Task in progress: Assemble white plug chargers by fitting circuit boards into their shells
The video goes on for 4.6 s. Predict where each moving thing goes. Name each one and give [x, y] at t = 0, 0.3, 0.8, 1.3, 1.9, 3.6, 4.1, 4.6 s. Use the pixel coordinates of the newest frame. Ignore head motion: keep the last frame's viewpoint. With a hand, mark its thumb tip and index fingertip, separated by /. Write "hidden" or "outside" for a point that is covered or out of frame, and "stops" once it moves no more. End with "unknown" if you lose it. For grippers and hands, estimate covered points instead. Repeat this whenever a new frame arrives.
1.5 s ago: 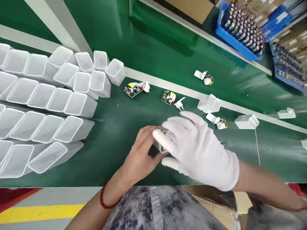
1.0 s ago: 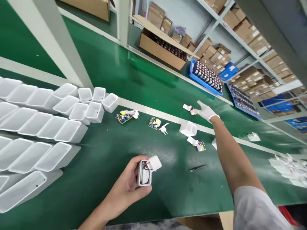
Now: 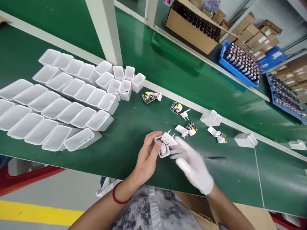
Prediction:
white charger with circuit board and plug cap: [164, 146] [165, 146] [168, 143] [171, 141] [176, 148] [232, 90] stops
circuit board with white plug cap: [191, 128] [191, 128] [191, 128] [191, 128] [191, 128] [190, 127] [199, 129] [198, 144]
white charger shell: [82, 139] [82, 139] [82, 139] [82, 139] [82, 139] [86, 136] [108, 130] [162, 144]
left hand: [158, 141]/[161, 134] [163, 148]/[166, 137] [164, 145]/[167, 133] [165, 142]/[167, 130] [171, 146]/[169, 129] [98, 132]/[95, 124] [107, 145]/[110, 140] [160, 150]/[164, 130]
right hand: [178, 150]/[175, 135] [164, 151]/[158, 138] [168, 147]/[162, 136] [169, 146]/[165, 134] [170, 152]/[171, 138] [197, 126]/[190, 116] [197, 136]/[193, 126] [208, 154]/[197, 130]

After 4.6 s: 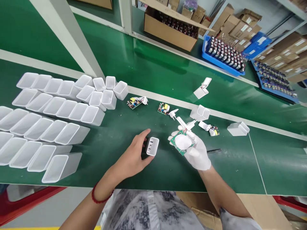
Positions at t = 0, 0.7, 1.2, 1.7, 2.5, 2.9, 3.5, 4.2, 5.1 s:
circuit board with white plug cap: [182, 142] hidden hidden [157, 149] [152, 150] [152, 147] [161, 147] [169, 132] [198, 72]
white charger shell: [152, 147] [152, 150] [152, 149] [152, 151] [151, 153] [151, 150] [157, 149] [168, 147] [199, 75]
left hand: [151, 153]/[152, 133] [158, 154]/[162, 138] [157, 154]/[162, 138] [158, 154]/[162, 137] [161, 153]/[159, 138] [159, 150]/[159, 136] [160, 150]/[164, 137] [173, 155]/[171, 136] unknown

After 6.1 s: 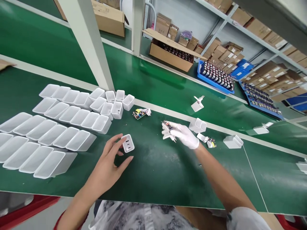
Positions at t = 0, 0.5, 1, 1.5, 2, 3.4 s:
circuit board with white plug cap: [167, 127] [165, 150] [160, 151] [158, 154] [158, 155] [155, 156]
white charger shell: [128, 144] [147, 149] [149, 153] [151, 154] stops
left hand: [130, 156]/[129, 140] [149, 155]/[146, 139] [152, 159]/[152, 144] [154, 161]/[155, 144] [155, 161]/[157, 144] [155, 163]/[156, 147]
right hand: [168, 131]/[164, 124] [172, 139]/[161, 134] [161, 164]/[160, 141] [163, 163]/[160, 148] [163, 161]/[162, 155] [158, 161]/[157, 142]

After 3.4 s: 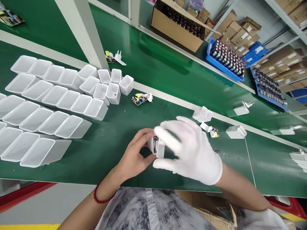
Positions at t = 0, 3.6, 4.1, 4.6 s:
circuit board with white plug cap: [158, 146] [178, 144] [174, 137] [184, 130]
white charger shell: [153, 146] [165, 145] [171, 148] [175, 133]
left hand: [157, 152]/[159, 136] [169, 152]/[163, 129] [171, 156]/[170, 133] [161, 152]/[161, 134]
right hand: [162, 152]/[161, 131] [174, 141]/[167, 130] [172, 140]/[163, 138] [176, 136]/[179, 127]

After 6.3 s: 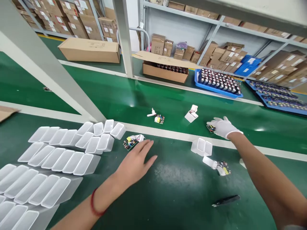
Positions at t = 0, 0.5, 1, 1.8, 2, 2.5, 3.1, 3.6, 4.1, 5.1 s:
circuit board with white plug cap: [211, 128] [238, 128] [201, 193] outside [145, 209] [150, 198] [163, 201] [163, 198] stops
circuit board with white plug cap: [159, 119] [169, 120] [159, 149] [156, 156] stops
white charger shell: [87, 164] [87, 164] [87, 164] [95, 169] [111, 191] [129, 208] [143, 209] [145, 203] [143, 202] [142, 203]
left hand: [153, 154]/[153, 142] [171, 122]/[167, 112] [163, 162]/[168, 145] [95, 178]/[98, 179] [118, 201]/[114, 201] [131, 221]/[127, 191] [147, 222]/[144, 191] [146, 214]/[146, 186] [146, 211]/[145, 185] [146, 214]/[144, 185]
right hand: [215, 129]/[207, 127] [214, 136]/[216, 124] [209, 163]/[202, 139] [168, 194]/[170, 160] [164, 202]/[168, 167] outside/[140, 205] outside [156, 222]/[143, 212] [155, 220]/[139, 215] [153, 221]/[138, 212]

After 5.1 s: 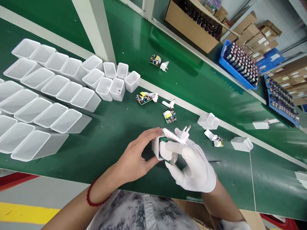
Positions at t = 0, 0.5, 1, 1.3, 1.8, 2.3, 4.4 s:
circuit board with white plug cap: [166, 149] [165, 149] [165, 147] [159, 148] [161, 151] [158, 151] [180, 144]
white charger shell: [157, 148] [157, 148] [158, 149] [159, 150] [156, 157] [156, 158] [181, 146]
left hand: [160, 156]/[163, 134] [158, 154]/[164, 134] [160, 155]/[165, 137] [164, 157]/[160, 135] [162, 157]/[163, 139] [154, 151]/[157, 143] [171, 153]/[171, 132]
right hand: [171, 160]/[167, 149] [171, 158]/[166, 151] [172, 160]/[158, 157] [179, 164]/[183, 141] [161, 157]/[161, 130] [157, 157]/[155, 135] [191, 151]/[191, 138]

